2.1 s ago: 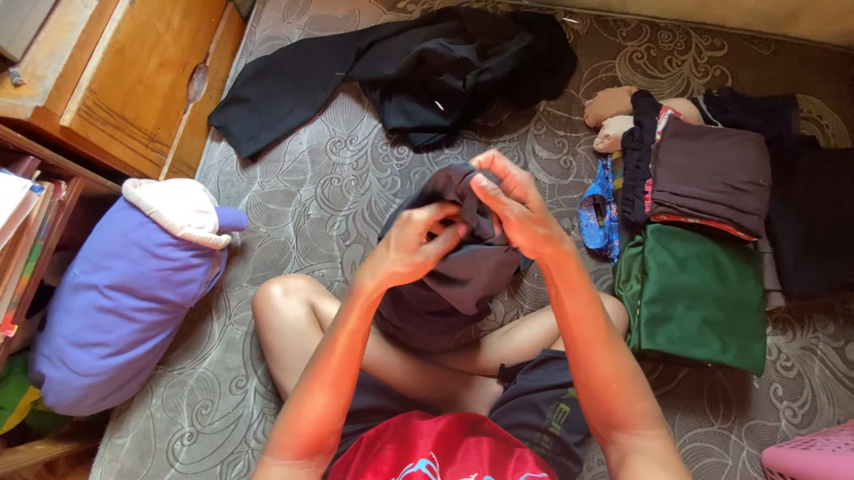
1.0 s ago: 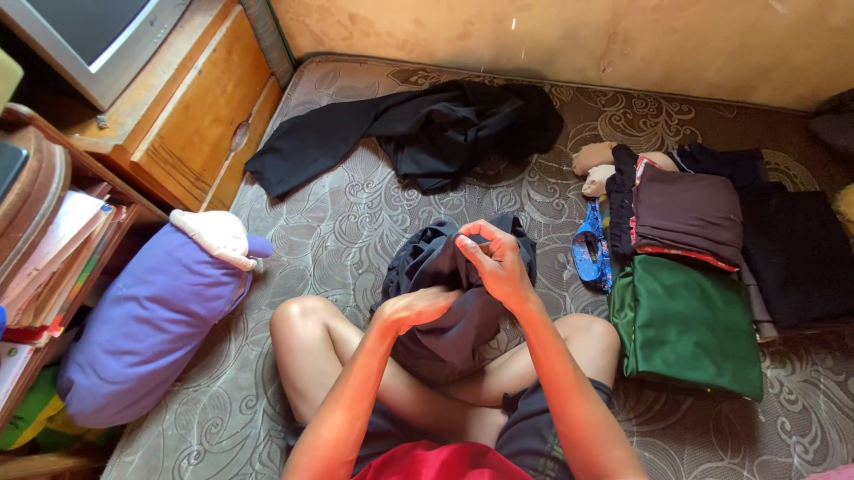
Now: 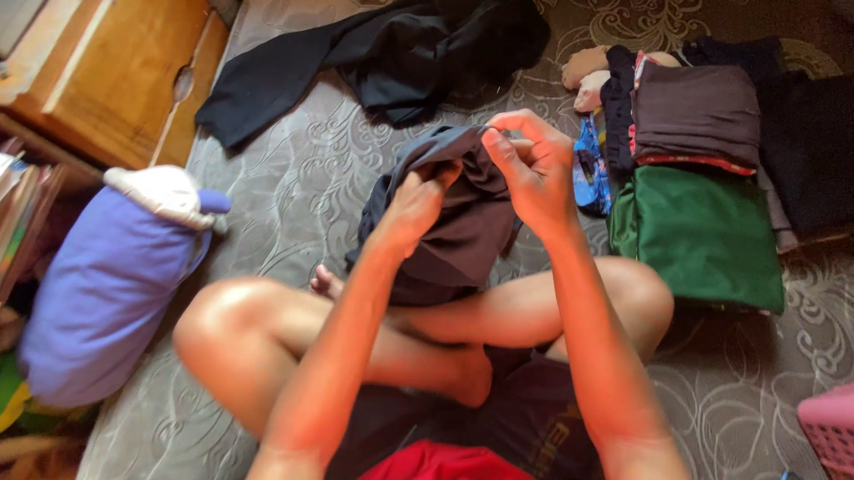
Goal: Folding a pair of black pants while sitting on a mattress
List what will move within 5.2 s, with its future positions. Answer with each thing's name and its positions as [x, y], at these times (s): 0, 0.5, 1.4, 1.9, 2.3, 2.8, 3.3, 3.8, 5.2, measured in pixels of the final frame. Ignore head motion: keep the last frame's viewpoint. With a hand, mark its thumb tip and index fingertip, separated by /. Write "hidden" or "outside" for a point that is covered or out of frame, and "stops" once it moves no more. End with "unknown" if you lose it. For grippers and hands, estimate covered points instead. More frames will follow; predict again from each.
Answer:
dark gray-black pants: [447, 220] [494, 160] [451, 166] [430, 163] [441, 198] [442, 199] [437, 202] [447, 194] [380, 41]
left hand: [475, 145]/[461, 150] [526, 116]/[528, 109] [435, 110]/[411, 112] [426, 118]/[416, 106] [450, 172]/[452, 152] [443, 175]/[442, 172] [429, 196]/[422, 184] [414, 168]/[415, 156] [195, 61]/[163, 42]
right hand: [491, 136]/[485, 133] [564, 60]/[560, 57] [487, 97]/[487, 90] [419, 157]/[443, 120] [474, 155]/[472, 142] [507, 147]/[509, 140] [473, 178]/[470, 166] [495, 121]/[497, 117] outside

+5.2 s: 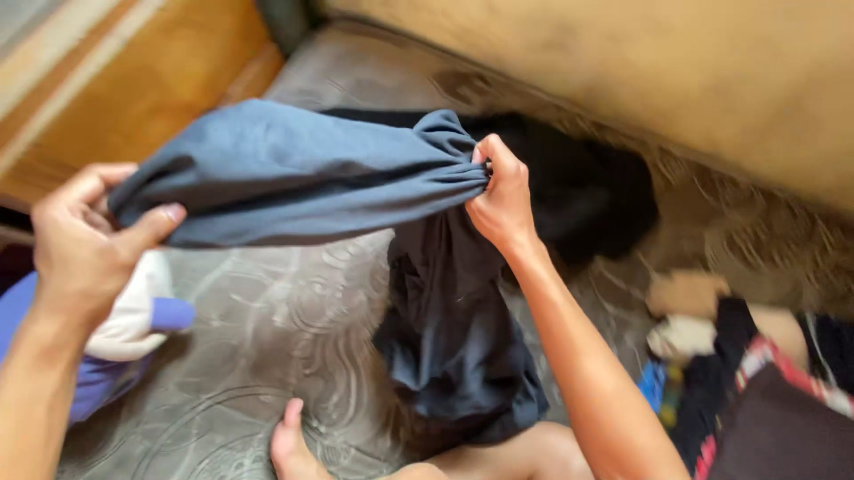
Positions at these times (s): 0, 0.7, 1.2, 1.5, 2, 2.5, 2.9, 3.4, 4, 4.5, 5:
dark gray-black pants: [434, 240] [369, 389] [354, 468] [351, 457] [377, 335] [328, 364] [345, 406] [350, 404] [350, 426] [339, 437] outside
left hand: [183, 206]/[149, 171] outside outside outside [368, 417]/[331, 361] outside/[166, 457] [294, 413]/[263, 390] [336, 449]/[320, 422] [304, 453]/[303, 425] outside/[254, 477] outside
right hand: [477, 169]/[482, 172] [441, 287]/[438, 277] [439, 388]/[440, 365] [395, 388]/[390, 366] [414, 331]/[415, 308] [326, 364]/[323, 340] outside [373, 376]/[383, 344] [401, 414]/[357, 407] [396, 394]/[362, 375] [410, 369]/[401, 360]

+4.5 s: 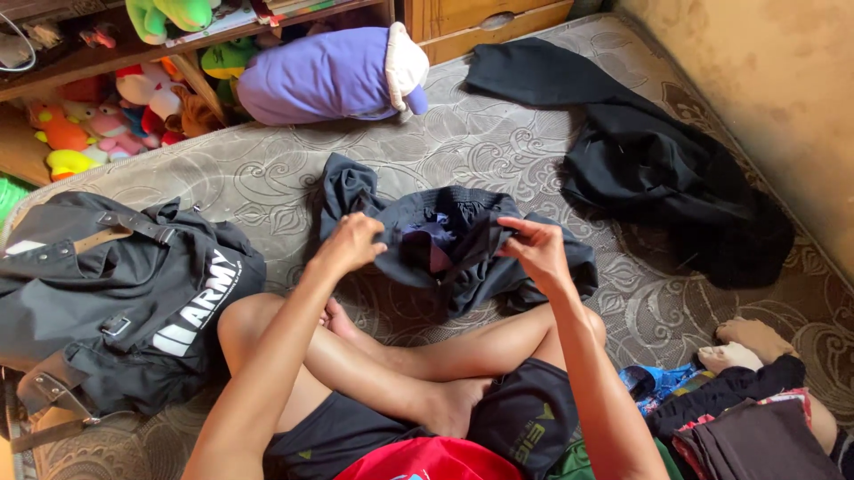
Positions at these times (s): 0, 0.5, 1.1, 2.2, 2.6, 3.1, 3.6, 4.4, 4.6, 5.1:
dark gray-black pants: [451, 247] [478, 230] [467, 250] [465, 251] [464, 250] [462, 245] [472, 248] [482, 226] stops
left hand: [383, 247]/[382, 232] [381, 190]/[379, 179] [481, 182]/[480, 190] [479, 201]/[485, 212] [491, 206]/[495, 216] [481, 198]/[487, 209] [481, 219]/[485, 211] [500, 257]/[508, 262] [495, 256]/[501, 261] [498, 266]/[505, 267]
right hand: [508, 246]/[499, 217] [561, 207]/[564, 193] [527, 213]/[523, 201] [503, 214]/[505, 216] [495, 226]/[492, 231] [507, 231]/[505, 223] [506, 253]/[509, 255] [514, 278]/[509, 279] [511, 279]/[508, 277] [511, 286]/[512, 290]

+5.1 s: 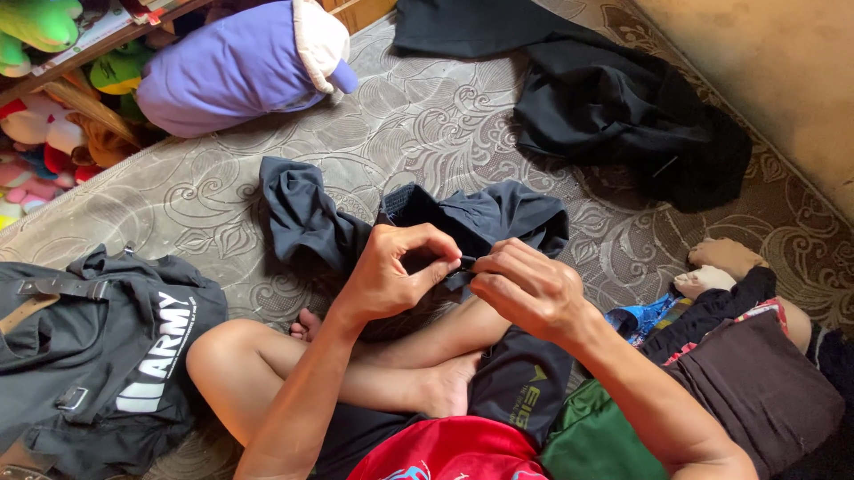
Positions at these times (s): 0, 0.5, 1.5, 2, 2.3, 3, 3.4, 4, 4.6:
left hand: [456, 259]/[463, 261] [446, 261]/[452, 264] [447, 270]/[458, 273] [465, 279]/[472, 271] [466, 280]/[474, 265] [466, 281]/[476, 264] [463, 273]/[474, 232] [462, 267]/[462, 249] [461, 274]/[467, 262]
right hand: [471, 283]/[474, 284] [491, 276]/[489, 278] [498, 266]/[497, 260] [486, 282]/[484, 279] [481, 275]/[482, 271] [477, 275]/[483, 274] [477, 272]/[484, 270] [480, 280]/[480, 280] [485, 280]/[483, 278]

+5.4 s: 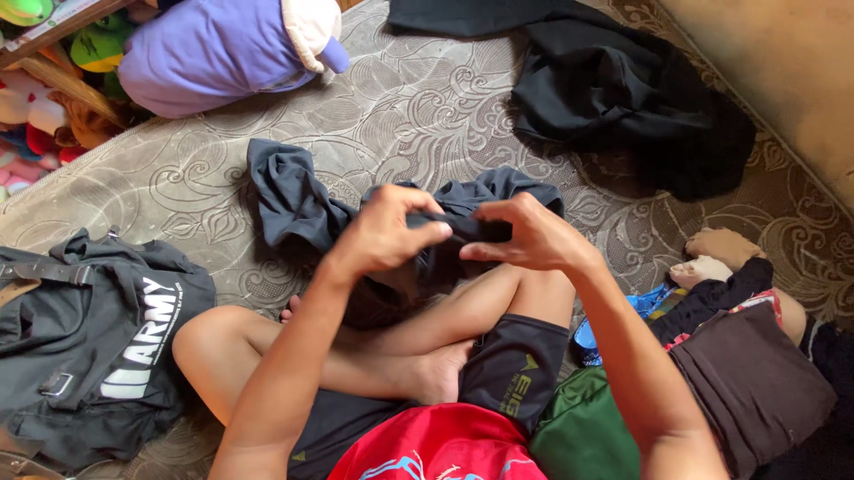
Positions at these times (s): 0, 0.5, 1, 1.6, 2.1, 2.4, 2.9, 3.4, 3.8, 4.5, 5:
dark gray-black pants: [420, 247] [405, 207] [390, 210] [399, 201] [398, 206] [400, 206] [401, 208] [396, 213] [399, 216] [422, 97] [350, 170]
left hand: [443, 228]/[445, 221] [371, 143]/[376, 144] [307, 139]/[301, 144] [404, 223]/[408, 222] [415, 237]/[406, 218] [405, 236]/[406, 227] [395, 218]/[394, 213] [360, 192]/[361, 187] [345, 181]/[337, 173] [284, 43]/[300, 46] [105, 105]/[121, 80]
right hand: [467, 250]/[473, 232] [403, 220]/[411, 189] [421, 207]/[421, 198] [418, 223]/[417, 207] [420, 228]/[421, 208] [421, 229]/[424, 216] [412, 216]/[417, 206] [416, 228]/[423, 221] [447, 223]/[451, 214] outside [420, 237]/[420, 206]

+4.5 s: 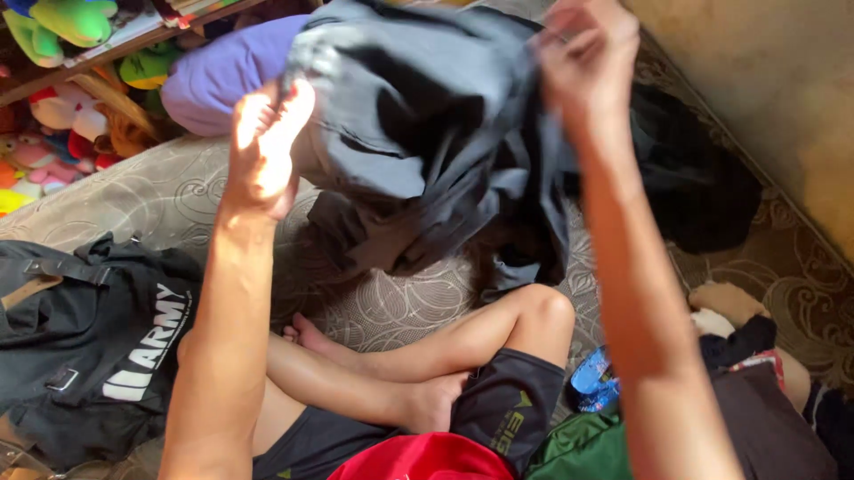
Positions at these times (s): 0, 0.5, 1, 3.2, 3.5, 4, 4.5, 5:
dark gray-black pants: [434, 140] [362, 197] [382, 169] outside [446, 9] [523, 68] [454, 122] [474, 46]
left hand: [313, 88]/[326, 92] [147, 126]/[164, 106] [182, 170]/[172, 149] outside outside outside outside outside
right hand: [556, 45]/[545, 22] [425, 265]/[428, 235] [687, 15]/outside outside outside outside [712, 53]/[697, 35] outside

